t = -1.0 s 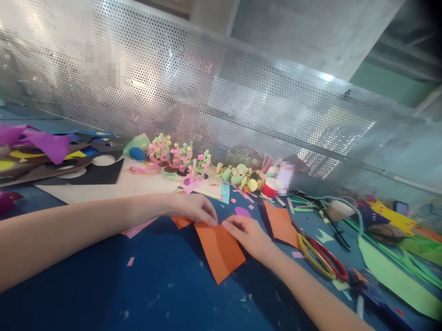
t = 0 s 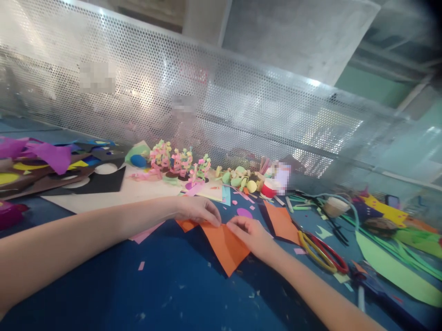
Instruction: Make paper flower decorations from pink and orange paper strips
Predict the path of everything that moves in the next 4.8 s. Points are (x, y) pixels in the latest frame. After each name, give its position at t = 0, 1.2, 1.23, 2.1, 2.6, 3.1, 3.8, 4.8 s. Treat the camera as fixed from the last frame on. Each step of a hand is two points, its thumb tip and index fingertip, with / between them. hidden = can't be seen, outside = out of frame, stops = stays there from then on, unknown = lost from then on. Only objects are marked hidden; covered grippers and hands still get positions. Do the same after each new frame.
orange paper piece: (226, 246) (230, 241) (230, 240) (228, 241) (231, 241) (229, 234) (219, 240) (222, 231)
left hand: (223, 227)/(220, 225) (224, 224)/(222, 226) (223, 224)/(221, 225) (223, 224)/(223, 227) (224, 225)/(224, 227) (226, 216)/(224, 219) (217, 221)/(216, 223) (217, 217)/(214, 220)
right hand: (227, 223)/(227, 231) (230, 224)/(228, 229) (230, 223)/(228, 228) (230, 222)/(228, 231) (229, 224)/(228, 228) (233, 220)/(230, 224) (227, 225)/(228, 233) (237, 213)/(228, 223)

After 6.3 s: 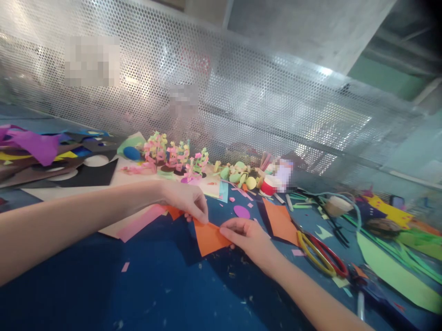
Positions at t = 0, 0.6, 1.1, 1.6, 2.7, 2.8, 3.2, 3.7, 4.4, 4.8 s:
left hand: (208, 225)/(204, 226) (204, 231)/(204, 232) (204, 233)/(205, 232) (207, 236)/(207, 235) (208, 236)/(207, 234) (206, 239)/(207, 235) (207, 241)/(207, 235) (212, 239)/(209, 236) (211, 241)/(210, 236) (213, 237)/(211, 238)
right hand: (219, 229)/(219, 233) (217, 235)/(216, 237) (217, 235)/(217, 237) (218, 234)/(219, 234) (217, 235)/(216, 236) stops

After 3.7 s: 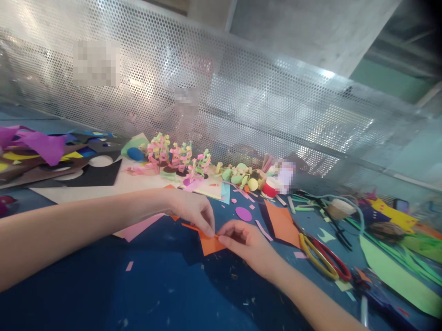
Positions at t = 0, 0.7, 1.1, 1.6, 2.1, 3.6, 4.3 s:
orange paper piece: (211, 243) (210, 242) (209, 241) (210, 240) (205, 237) (217, 215) (219, 213)
dark blue hot glue gun: (376, 292) (376, 292) (376, 292) (376, 292) (376, 292) hidden (410, 265)
left hand: (215, 239)/(212, 237) (214, 242)/(213, 237) (216, 238)/(214, 239) (217, 240)/(215, 237) (218, 245)/(217, 239) (224, 208)/(223, 210) (223, 208)/(221, 208)
right hand: (219, 237)/(218, 237) (218, 239)/(219, 238) (219, 239)/(220, 237) (220, 235)/(220, 233) (222, 231)/(222, 230) (325, 229)/(319, 228) (385, 265)/(399, 282)

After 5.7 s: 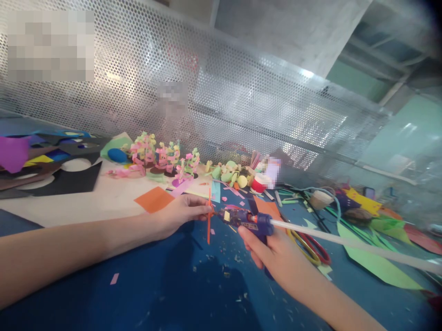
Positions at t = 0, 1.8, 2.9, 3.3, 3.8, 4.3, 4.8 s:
dark blue hot glue gun: (249, 222) (357, 269) stops
right hand: (241, 228)/(248, 248) (319, 242)/(348, 264) (216, 215)/(217, 216) (215, 215)/(217, 216) (216, 216)/(215, 216) (217, 216)/(211, 213) (216, 217)/(209, 214)

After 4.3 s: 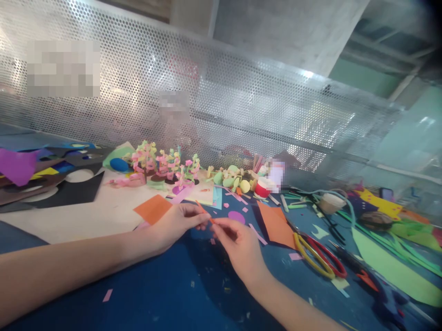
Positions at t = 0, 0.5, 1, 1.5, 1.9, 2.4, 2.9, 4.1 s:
orange paper piece: (210, 220) (209, 219) (208, 217) (212, 226) (212, 231) (210, 237) (215, 229) (212, 229)
left hand: (209, 216)/(209, 224) (210, 219)/(210, 225) (212, 220)/(210, 226) (210, 216)/(212, 221) (208, 212)/(209, 217) (205, 207)/(204, 213) (211, 218)/(207, 214) (214, 230)/(214, 232)
right hand: (216, 225)/(210, 222) (215, 227)/(208, 224) (214, 227)/(209, 226) (215, 224)/(212, 228) (212, 226)/(210, 233) (211, 224)/(206, 239) (218, 219)/(208, 233) (216, 232)/(214, 233)

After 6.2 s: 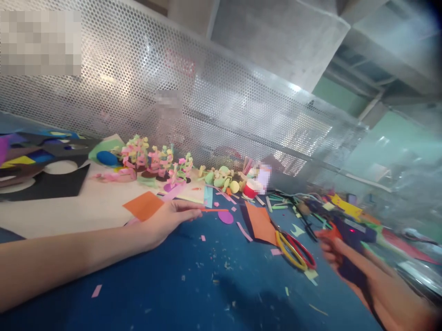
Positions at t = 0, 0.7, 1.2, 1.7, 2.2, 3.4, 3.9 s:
orange paper piece: (209, 211) (198, 212) (200, 214) (201, 213) (200, 213) (206, 216) (210, 216)

